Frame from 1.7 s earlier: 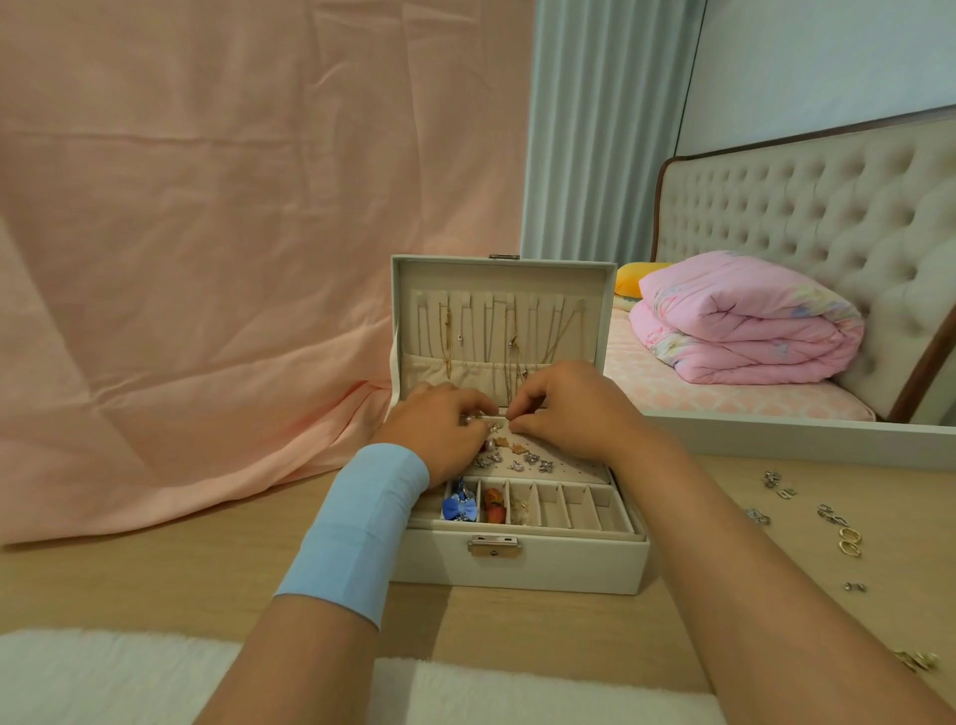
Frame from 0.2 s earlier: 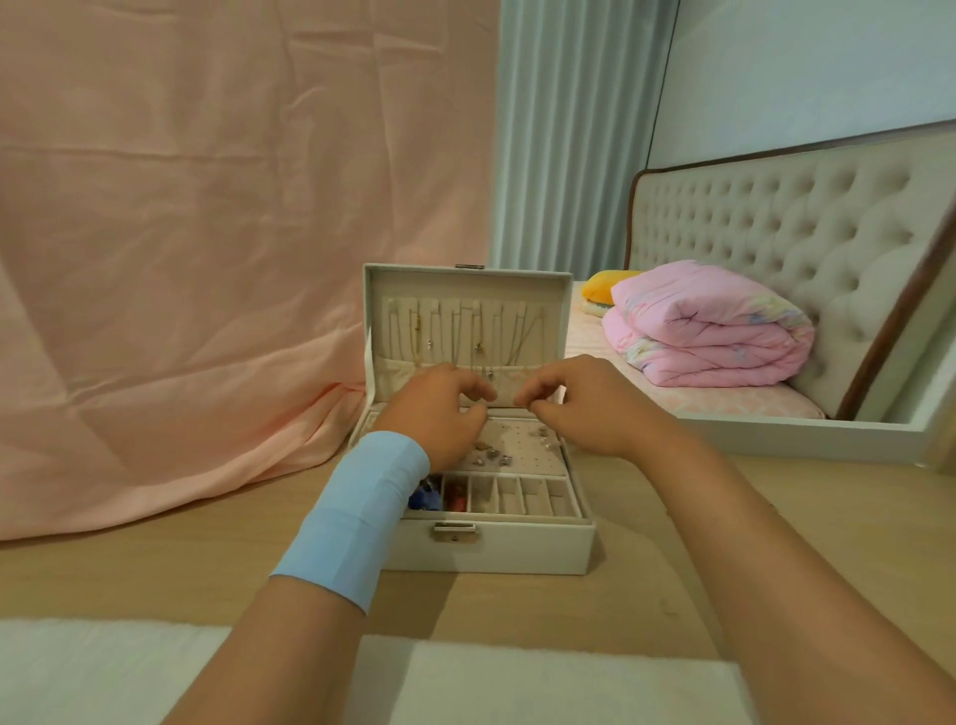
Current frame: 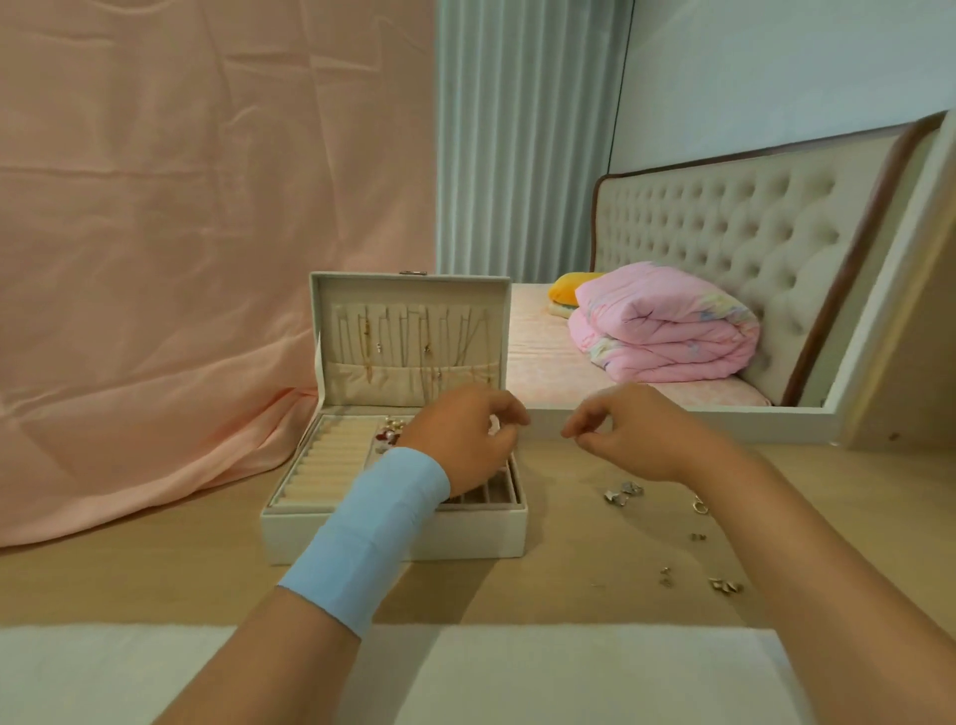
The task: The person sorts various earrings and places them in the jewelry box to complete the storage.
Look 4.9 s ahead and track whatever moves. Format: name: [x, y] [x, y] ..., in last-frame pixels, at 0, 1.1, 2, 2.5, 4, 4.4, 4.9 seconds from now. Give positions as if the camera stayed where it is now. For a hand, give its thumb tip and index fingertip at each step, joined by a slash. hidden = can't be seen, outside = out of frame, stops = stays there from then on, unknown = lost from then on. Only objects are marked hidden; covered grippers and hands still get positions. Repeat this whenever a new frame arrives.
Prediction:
large silver earring: [632, 489] [630, 487] [544, 447] [447, 478] hidden hidden [453, 488]
large silver earring: [614, 498] hidden hidden [423, 429] [443, 461] [447, 477] [451, 497]
left hand: [513, 422]/[532, 419] [611, 477]/[616, 478] [512, 433]/[512, 437] [428, 414]/[425, 412] [434, 464]/[447, 464] [463, 455]/[468, 449] [605, 539]/[618, 529]
right hand: [578, 436]/[560, 440] [639, 482]/[616, 463] [544, 448]/[545, 445] [440, 467]/[435, 469] [450, 456]/[456, 480] [495, 439]/[472, 446] [641, 561]/[621, 550]

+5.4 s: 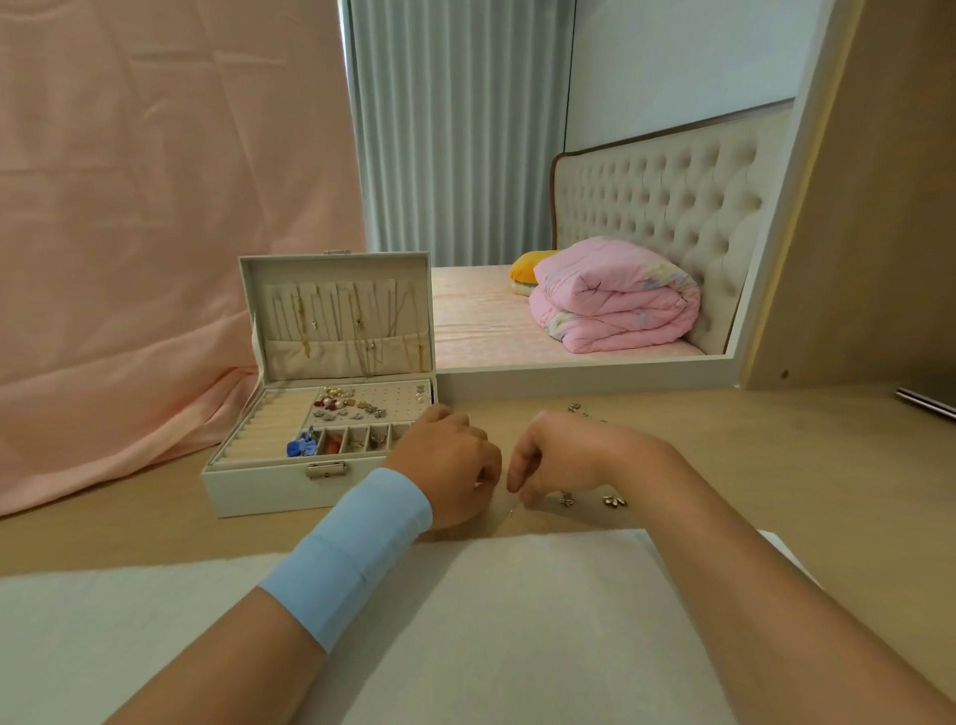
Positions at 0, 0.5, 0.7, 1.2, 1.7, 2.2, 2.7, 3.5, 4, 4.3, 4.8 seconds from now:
tiny pale stud earring: hidden hidden hidden [362, 347] [327, 332] [358, 332] [374, 344] [419, 397] [416, 398] hidden hidden
tiny pale stud earring: hidden hidden hidden [356, 346] [323, 332] [354, 331] [369, 343] [390, 369] [391, 366] [403, 365] [413, 387]
left hand: [497, 467]/[495, 476] [483, 427]/[475, 434] [458, 417]/[459, 420] [355, 344]/[359, 344] [318, 325]/[321, 340] [348, 327]/[356, 335] [368, 340]/[373, 348] [385, 365]/[391, 354] [387, 365]/[390, 358] [398, 359]/[394, 344] [393, 378]/[403, 377]
right hand: [521, 503]/[510, 493] [505, 504]/[505, 506] [482, 437]/[482, 447] [358, 331]/[350, 351] [322, 323]/[319, 328] [353, 334]/[354, 328] [372, 345]/[370, 343] [418, 396]/[418, 399] [415, 399]/[412, 407] [404, 370]/[401, 360] [414, 387]/[410, 385]

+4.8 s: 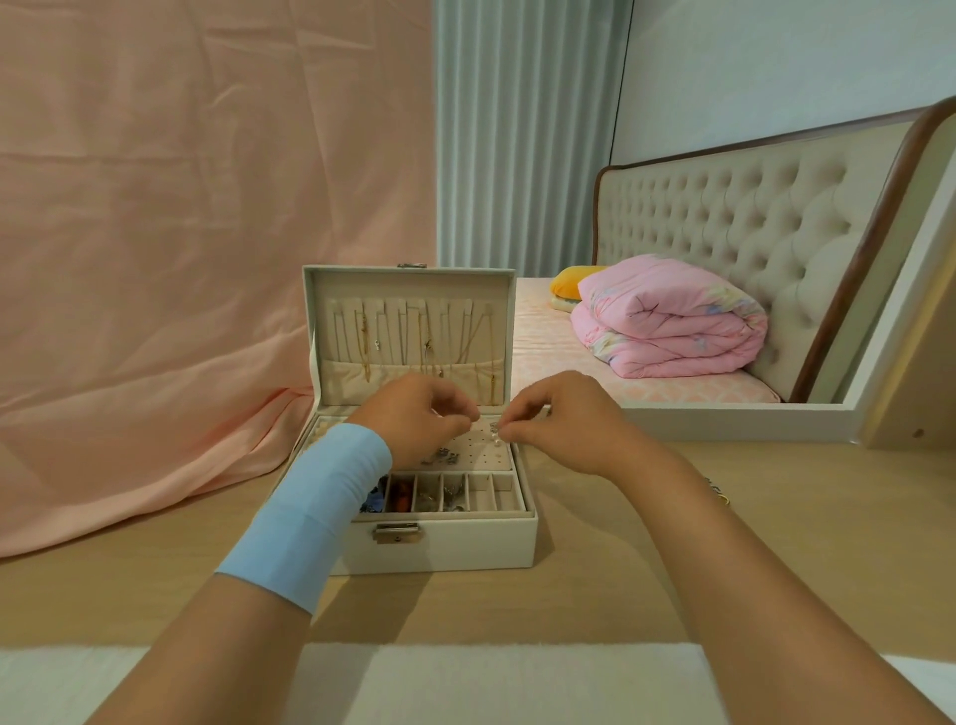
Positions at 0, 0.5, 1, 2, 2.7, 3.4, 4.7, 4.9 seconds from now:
gold hoop earring: [717, 501] [717, 501] [720, 500] [727, 498] [690, 480] [496, 481] [482, 494] [480, 496]
gold hoop earring: hidden hidden hidden [724, 505] [682, 486] [450, 441] [477, 488] [479, 502]
left hand: [472, 418]/[483, 417] [470, 439]/[491, 452] [478, 441]/[496, 447] [730, 507]/[718, 497] [679, 486]/[677, 486] [447, 435]/[455, 428] [468, 474]/[478, 464] [479, 466]/[487, 459]
right hand: [496, 430]/[494, 428] [496, 450]/[492, 454] [527, 431]/[498, 447] [723, 495]/[698, 488] [678, 487]/[681, 474] [492, 471]/[495, 467] [481, 471]/[473, 484] [519, 457]/[511, 467]

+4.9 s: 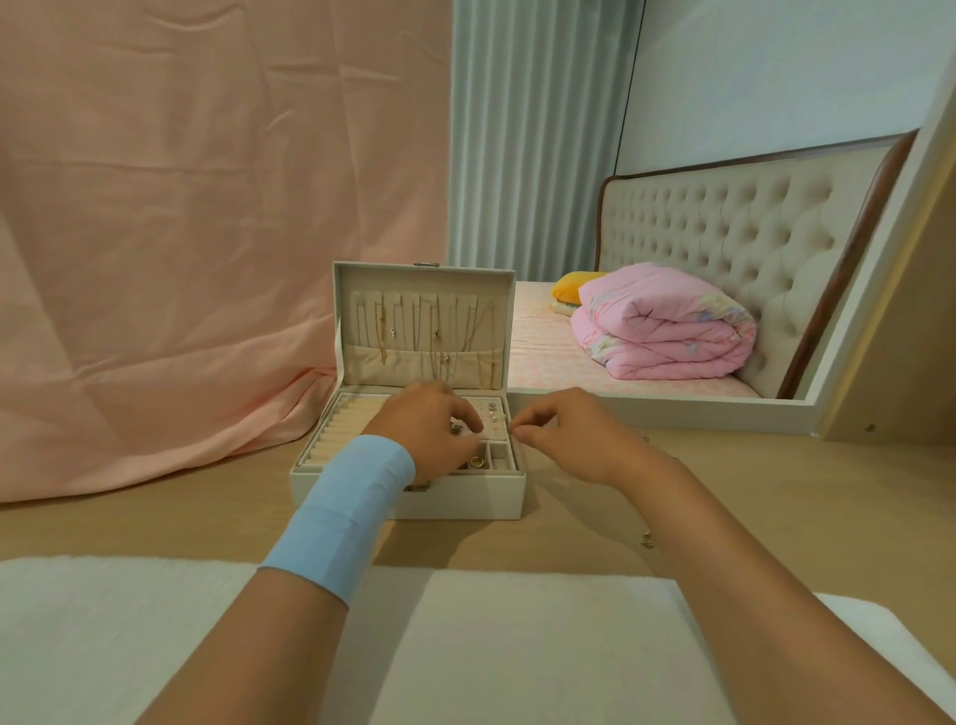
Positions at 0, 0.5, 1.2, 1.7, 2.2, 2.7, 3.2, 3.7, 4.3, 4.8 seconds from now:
small gold stud earring: [644, 534] [644, 534] [643, 508] [617, 464] [526, 404] [483, 390] [483, 409] [481, 428] stops
small gold stud earring: [643, 543] [643, 543] [646, 543] [618, 472] [498, 390] [454, 379] [453, 378] [464, 389] [475, 367] [477, 390]
left hand: [478, 433]/[485, 428] [642, 508]/[655, 510] [657, 535]/[651, 534] [624, 475]/[625, 479] [496, 388]/[501, 392] [452, 376]/[453, 379] [451, 375]/[450, 377] [460, 386]/[462, 388] [469, 357]/[477, 366] [470, 381]/[474, 390]
right hand: [512, 427]/[505, 434] [668, 519]/[648, 505] [648, 511]/[641, 504] [618, 468]/[614, 473] [526, 407]/[525, 403] [482, 390]/[480, 391] [481, 405]/[479, 408] [481, 422]/[481, 428] [471, 376]/[471, 358] [478, 392]/[475, 388]

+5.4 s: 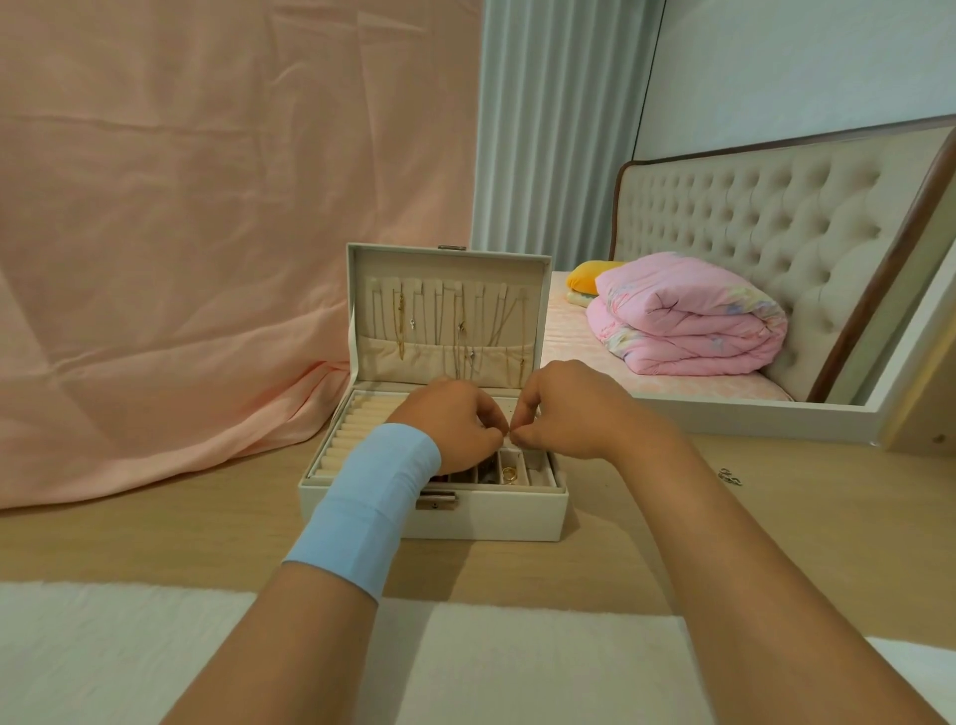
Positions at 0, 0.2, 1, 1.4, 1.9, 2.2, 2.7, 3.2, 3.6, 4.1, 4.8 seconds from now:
red and gold earring: [782, 581] [782, 581] [782, 581] [782, 581] [738, 539] [691, 464] [580, 389] [458, 342] [447, 350] [461, 395] [460, 401]
red and gold earring: [775, 585] [775, 585] [775, 585] [773, 579] [741, 539] [687, 462] [575, 388] [454, 343] [438, 356] [436, 354] [445, 347]
left hand: [496, 430]/[511, 431] [496, 428]/[513, 431] [747, 543]/[764, 545] [769, 576]/[755, 569] [737, 538]/[744, 540] [675, 459]/[679, 457] [570, 393]/[586, 386] [456, 344]/[457, 360] [440, 359]/[442, 359] [437, 353]/[432, 359] [441, 337]/[444, 344]
right hand: [512, 433]/[511, 439] [522, 425]/[514, 440] [773, 524]/[741, 508] [803, 566]/[772, 559] [744, 550]/[744, 543] [684, 479]/[677, 465] [577, 381]/[574, 397] [458, 344]/[454, 328] [447, 351]/[442, 343] [457, 393]/[458, 396] [447, 349]/[439, 341]

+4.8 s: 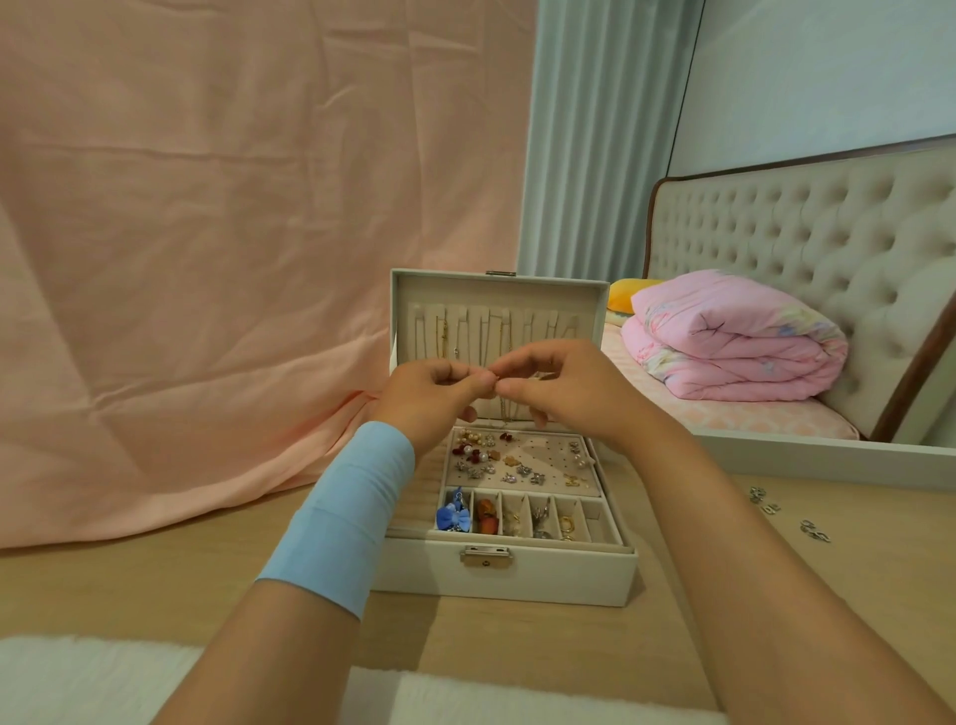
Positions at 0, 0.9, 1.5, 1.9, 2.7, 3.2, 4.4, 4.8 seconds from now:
red and gold earring: [494, 381] [519, 438] stops
small silver earring: [756, 495] [756, 495] [756, 495] [756, 495] [756, 495] [755, 497] [637, 441] [514, 403]
small silver earring: [769, 508] [769, 508] [769, 508] [769, 506] [769, 502] [767, 503] [663, 461] [563, 413]
left hand: [490, 371]/[494, 378] [496, 434]/[515, 413] [500, 445]/[516, 415] [572, 437]/[584, 421] [761, 499]/[771, 487] [763, 497]/[766, 486] [638, 437]/[649, 439] [510, 400]/[524, 404]
right hand: [497, 384]/[489, 374] [514, 434]/[521, 437] [554, 431]/[516, 439] [644, 428]/[621, 430] [782, 502]/[758, 489] [782, 499]/[762, 491] [672, 466]/[661, 455] [565, 416]/[565, 412]

